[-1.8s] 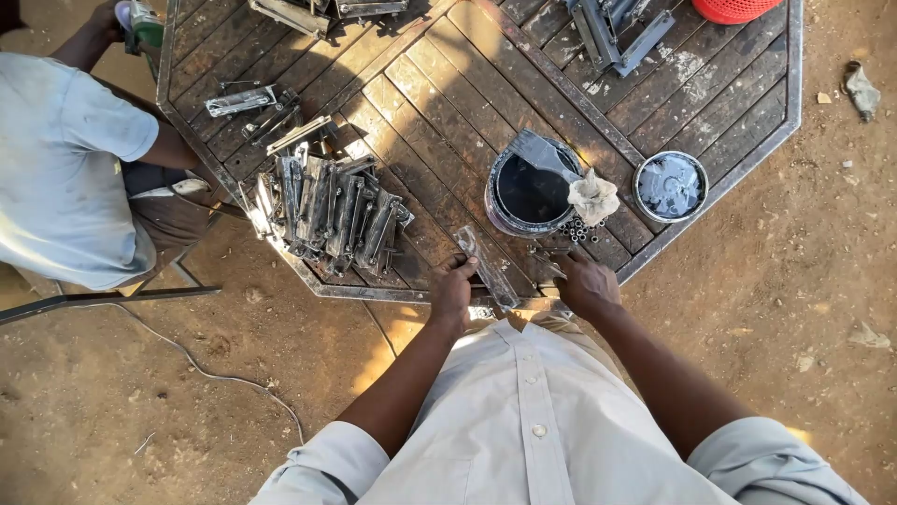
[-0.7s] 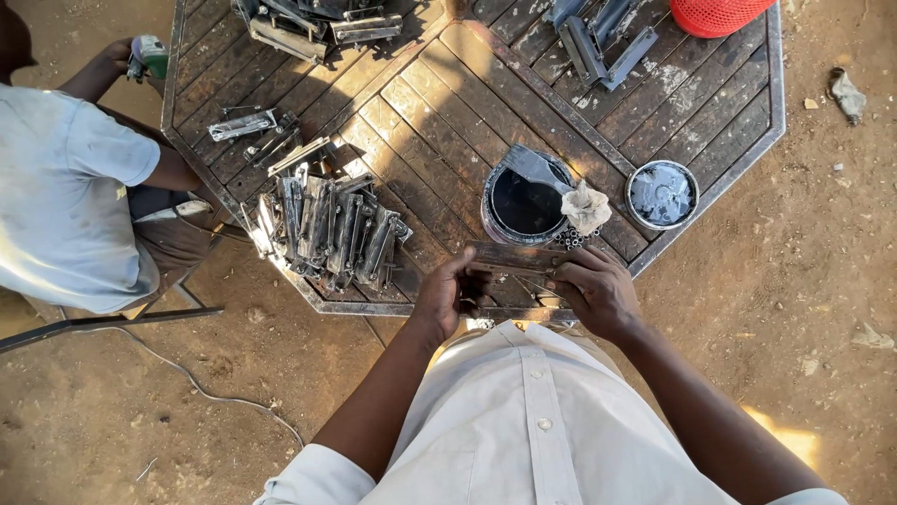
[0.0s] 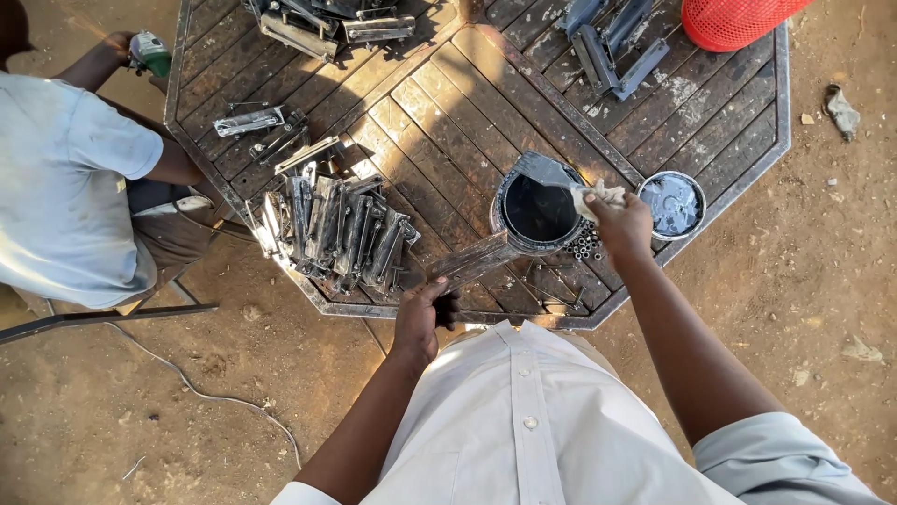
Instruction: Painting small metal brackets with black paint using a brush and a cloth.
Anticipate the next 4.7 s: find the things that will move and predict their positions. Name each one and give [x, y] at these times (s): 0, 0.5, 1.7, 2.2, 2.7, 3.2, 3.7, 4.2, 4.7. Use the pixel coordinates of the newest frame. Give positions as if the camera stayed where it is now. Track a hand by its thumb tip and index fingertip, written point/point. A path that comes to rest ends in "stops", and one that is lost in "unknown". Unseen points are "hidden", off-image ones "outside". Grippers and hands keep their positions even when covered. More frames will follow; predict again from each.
metal bracket: [471, 261] [468, 260] [498, 232] [499, 225] [500, 223] [500, 222] stops
paintbrush with cloth-wrapped handle: [572, 187] [583, 183] [574, 189] [575, 226] [570, 192] [571, 198] [595, 192] [570, 204] [567, 200]
left hand: [448, 280]/[455, 293] [445, 281]/[450, 293] [479, 254]/[488, 269] [477, 246]/[488, 258] [477, 243]/[487, 257] [476, 246]/[487, 261] [477, 242]/[491, 255] [477, 235]/[491, 248] [476, 235]/[490, 246]
right hand: [585, 199]/[612, 200] [603, 184]/[619, 178] [587, 200]/[589, 186] [595, 242]/[585, 223] [576, 199]/[583, 186] [581, 210]/[581, 197] [605, 199]/[619, 186] [592, 191]/[598, 199] [589, 186]/[597, 196]

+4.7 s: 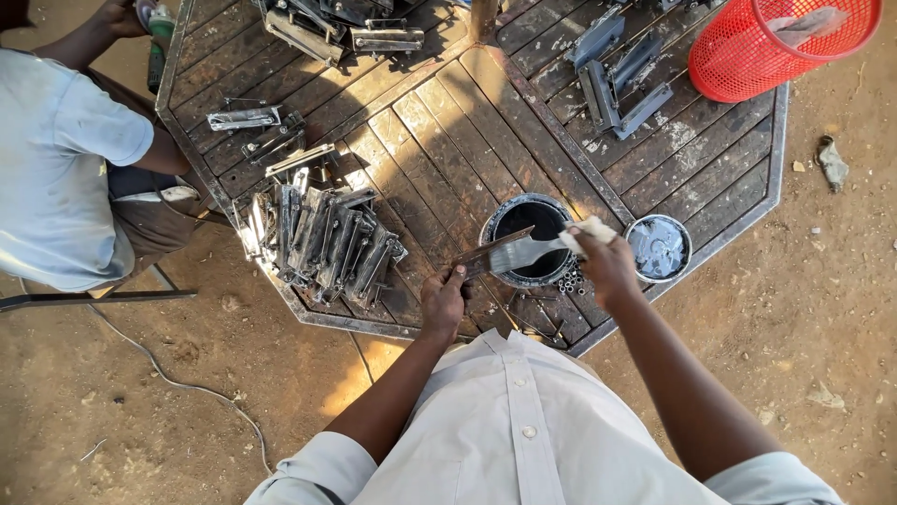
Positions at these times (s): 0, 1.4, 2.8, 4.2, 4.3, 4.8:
metal bracket: [491, 254] [498, 254] [495, 236] stops
paintbrush with cloth-wrapped handle: [552, 245] [587, 235] [552, 214] [507, 209] [500, 206] [581, 233]
left hand: [459, 267]/[472, 279] [459, 269]/[468, 275] [450, 225]/[458, 251] [444, 209]/[450, 227] [440, 213]/[450, 232] [440, 218]/[444, 241]
right hand: [576, 232]/[582, 242] [604, 228]/[608, 237] [564, 210]/[553, 192] [524, 214]/[533, 199] [520, 213]/[522, 193] [587, 236]/[603, 226]

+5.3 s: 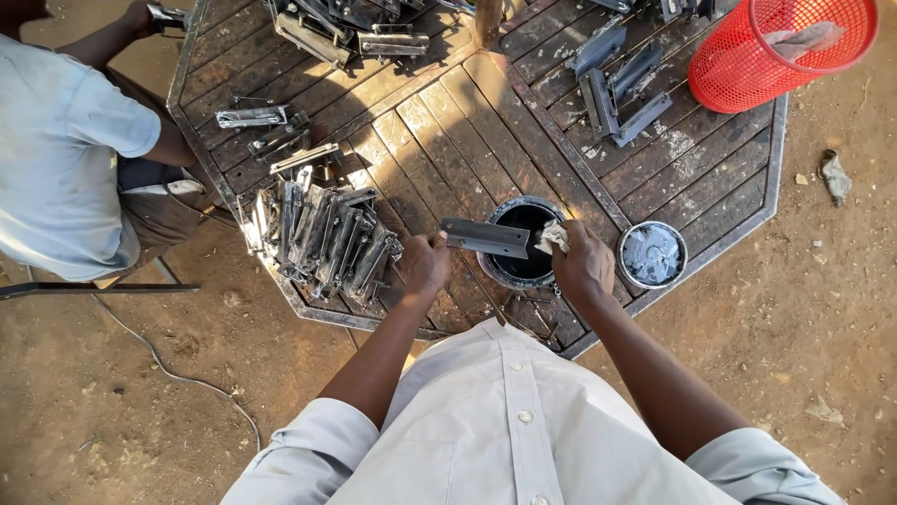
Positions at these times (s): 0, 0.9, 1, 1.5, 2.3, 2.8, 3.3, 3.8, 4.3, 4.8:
paintbrush with cloth-wrapped handle: [551, 237] [579, 222] [559, 223] [577, 236] [514, 207] [501, 208] [514, 219] [564, 243] [583, 252] [553, 235]
left hand: [448, 239]/[443, 253] [444, 238]/[451, 251] [445, 239]/[451, 253] [450, 240]/[457, 251] [446, 229]/[450, 244] [453, 228]/[457, 241] [451, 226]/[454, 241] [448, 230]/[456, 243] [449, 240]/[452, 254] [449, 239]/[452, 251]
right hand: [553, 242]/[561, 232] [598, 226]/[608, 223] [576, 221]/[581, 223] [601, 231]/[605, 234] [529, 205]/[535, 206] [518, 205]/[521, 203] [529, 215]/[533, 213] [588, 243]/[589, 244] [608, 254]/[612, 254] [574, 230]/[576, 237]

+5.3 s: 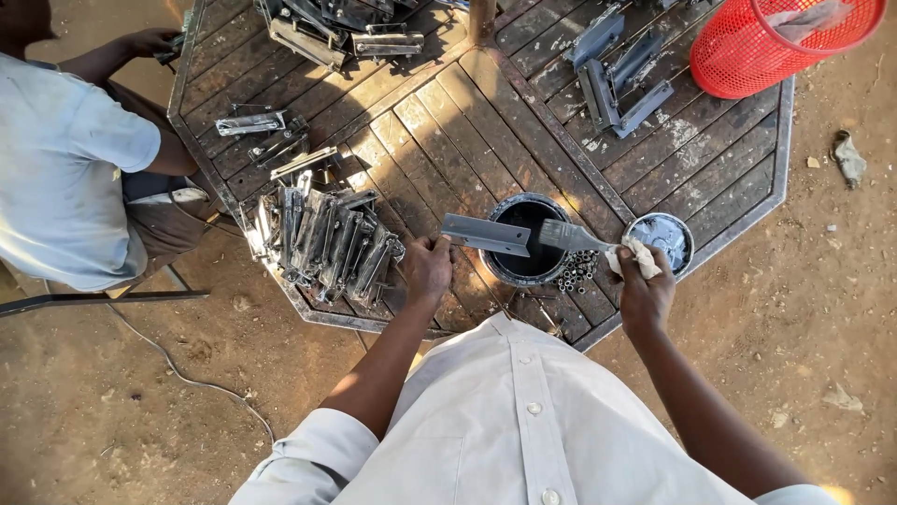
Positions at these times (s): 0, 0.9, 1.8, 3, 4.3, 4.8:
paintbrush with cloth-wrapped handle: [601, 247] [519, 241] [519, 242] [581, 241] [554, 242] [615, 249]
left hand: [449, 239]/[451, 253] [454, 265]/[455, 273] [453, 259]/[453, 267] [451, 264]/[452, 267] [452, 261]/[457, 268] [450, 239]/[447, 249]
right hand: [625, 248]/[630, 249] [530, 226]/[535, 237] [523, 229]/[529, 233] [592, 244]/[605, 231] [570, 232]/[579, 239] [643, 243]/[646, 255]

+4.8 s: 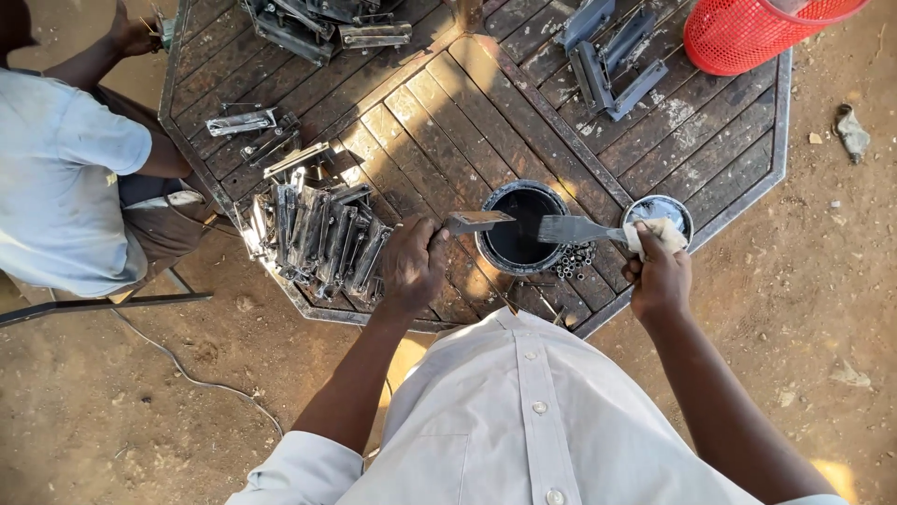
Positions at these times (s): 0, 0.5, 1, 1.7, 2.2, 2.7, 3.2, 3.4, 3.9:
metal bracket: [478, 220] [483, 233] [477, 251] [481, 254] [478, 252] [461, 264] [459, 264] [457, 267] [466, 252]
paintbrush with cloth-wrapped handle: [610, 233] [600, 232] [592, 232] [590, 238] [578, 236] [550, 219] [537, 227] [532, 230] [541, 247]
left hand: [442, 230]/[439, 240] [448, 232]/[447, 235] [458, 249]/[460, 242] [472, 250]/[473, 244] [455, 262]/[444, 247] [429, 273]/[417, 267] [421, 268]/[415, 272] [421, 277]/[410, 282] [439, 281]/[431, 280]
right hand: [638, 226]/[641, 238] [627, 224]/[634, 237] [619, 226]/[626, 239] [610, 228]/[613, 240] [596, 228]/[599, 234] [555, 212]/[566, 216] [539, 227]/[548, 218] [541, 237]/[547, 228] [556, 252]/[546, 239]

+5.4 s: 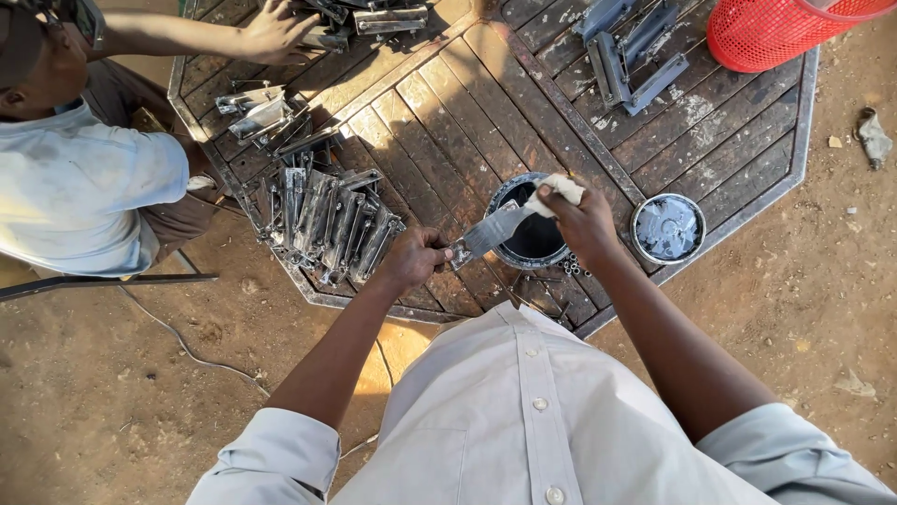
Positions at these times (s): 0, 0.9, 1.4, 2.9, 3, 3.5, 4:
paintbrush with cloth-wrapped handle: [528, 209] [603, 195] [595, 190] [576, 213] [550, 222] [555, 203] [540, 236]
right hand: [540, 195]/[545, 196] [622, 179]/[625, 182] [615, 171]/[616, 178] [602, 195]/[596, 199] [571, 203]/[569, 205] [569, 204]/[576, 197] [542, 256]/[550, 233]

